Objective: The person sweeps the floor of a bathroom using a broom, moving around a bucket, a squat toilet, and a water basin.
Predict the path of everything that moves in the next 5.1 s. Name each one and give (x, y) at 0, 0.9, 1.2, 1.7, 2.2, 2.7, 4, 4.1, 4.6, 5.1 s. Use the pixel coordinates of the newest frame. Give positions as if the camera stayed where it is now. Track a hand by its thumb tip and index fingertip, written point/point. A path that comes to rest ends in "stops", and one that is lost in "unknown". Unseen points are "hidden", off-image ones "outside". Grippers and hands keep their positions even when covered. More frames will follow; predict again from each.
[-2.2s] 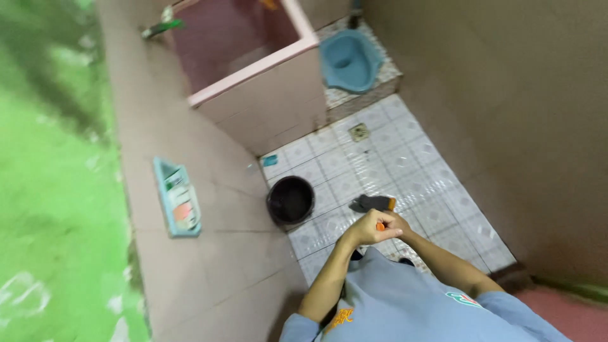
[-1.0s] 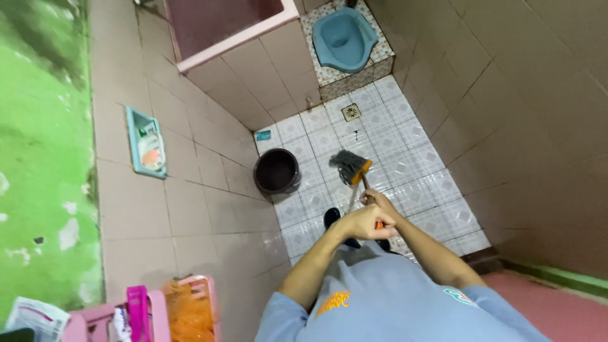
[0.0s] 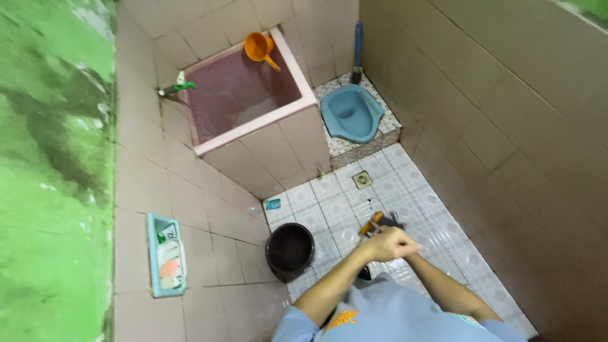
broom with orange and dark gray head: (376, 224) (444, 216) (415, 150) (390, 114) (414, 138) (383, 86) (415, 173) (405, 158) (417, 124) (440, 210)
left hand: (420, 249)/(407, 255) (417, 190)/(399, 199) (409, 147)/(397, 156) (398, 115)/(399, 118) (413, 113)/(412, 121) (369, 77)/(368, 79) (427, 144)/(419, 150) (412, 127)/(404, 134) (410, 131)/(414, 129) (464, 178)/(461, 181)
right hand: (380, 237)/(378, 235) (410, 210)/(409, 206) (385, 169)/(383, 165) (378, 146)/(376, 143) (404, 143)/(407, 146) (357, 107)/(358, 103) (407, 177)/(408, 176) (398, 164)/(400, 164) (394, 153)/(397, 140) (424, 214)/(428, 218)

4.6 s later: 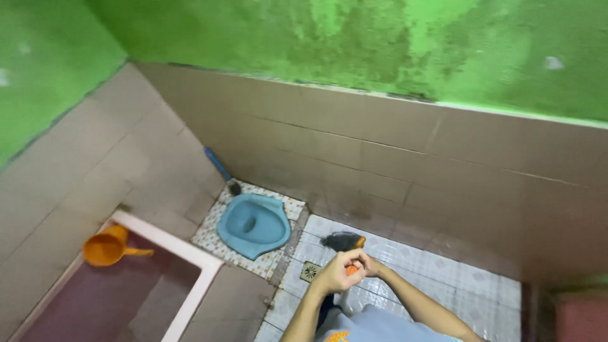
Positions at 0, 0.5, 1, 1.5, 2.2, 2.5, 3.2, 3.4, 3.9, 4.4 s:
broom with orange and dark gray head: (351, 244) (435, 305) (421, 264) (402, 215) outside (495, 315) outside outside outside outside
left hand: (365, 273)/(366, 268) (434, 269)/(434, 274) (408, 230)/(403, 236) (391, 209)/(385, 208) (460, 306)/(441, 297) (498, 309)/(480, 297) outside outside outside outside
right hand: (348, 275)/(339, 259) (420, 311)/(422, 308) (389, 250)/(389, 247) (379, 223)/(379, 218) (448, 320)/(456, 321) (465, 288)/(470, 284) outside outside outside outside

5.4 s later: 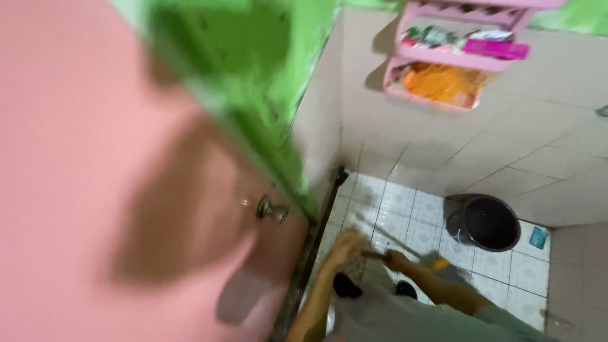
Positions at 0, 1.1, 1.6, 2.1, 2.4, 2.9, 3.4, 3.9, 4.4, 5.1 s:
broom with orange and dark gray head: (423, 264) outside outside (350, 293) (376, 283) (465, 337) (350, 275) (363, 306) outside outside
left hand: (362, 234)/(357, 248) outside (500, 340)/outside outside outside (423, 321)/(403, 325) (359, 333)/(347, 334) outside outside outside
right hand: (373, 259)/(377, 253) outside/(514, 335) (459, 329)/(455, 312) (361, 313)/(352, 300) (376, 311)/(371, 292) (421, 318)/(424, 313) (337, 301)/(334, 285) (364, 321)/(360, 306) outside (393, 323)/(387, 312)

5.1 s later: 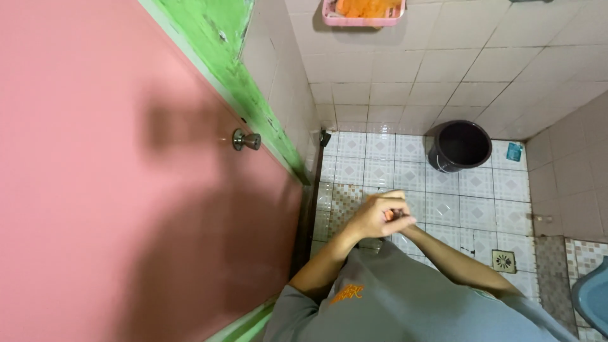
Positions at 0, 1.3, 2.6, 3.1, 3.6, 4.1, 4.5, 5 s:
broom with orange and dark gray head: (390, 215) (365, 195) (403, 175) (365, 122) (396, 118) (388, 99) (356, 66) (405, 101)
left hand: (413, 217)/(400, 220) (388, 217)/(370, 217) (411, 180)/(398, 176) (404, 137)/(394, 139) (438, 108)/(423, 107) (396, 72)/(387, 73) (392, 66)/(385, 65) (403, 85)/(393, 81)
right hand: (371, 214)/(367, 210) (359, 204)/(357, 201) (393, 175)/(394, 172) (369, 141)/(366, 139) (409, 128)/(410, 127) (385, 107)/(388, 107) (375, 90)/(377, 91) (393, 114)/(397, 116)

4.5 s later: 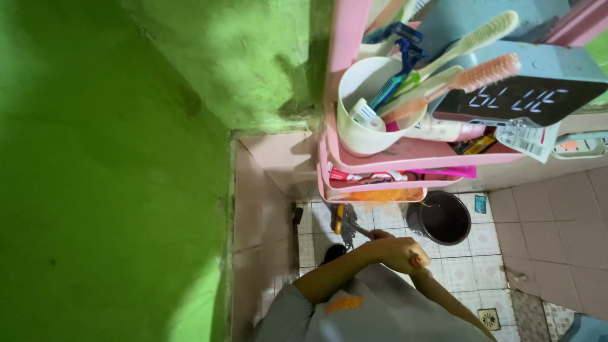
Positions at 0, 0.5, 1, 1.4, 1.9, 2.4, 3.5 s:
broom with orange and dark gray head: (359, 229) (432, 288) (397, 286) (393, 277) outside outside (437, 322)
left hand: (423, 273)/(410, 264) (446, 310)/(427, 292) (431, 291)/(417, 285) outside/(440, 335) outside outside (451, 325)/(434, 312)
right hand: (382, 249)/(383, 245) (406, 275)/(409, 273) (389, 262)/(391, 259) (402, 290)/(403, 286) outside outside (421, 312)/(420, 325)

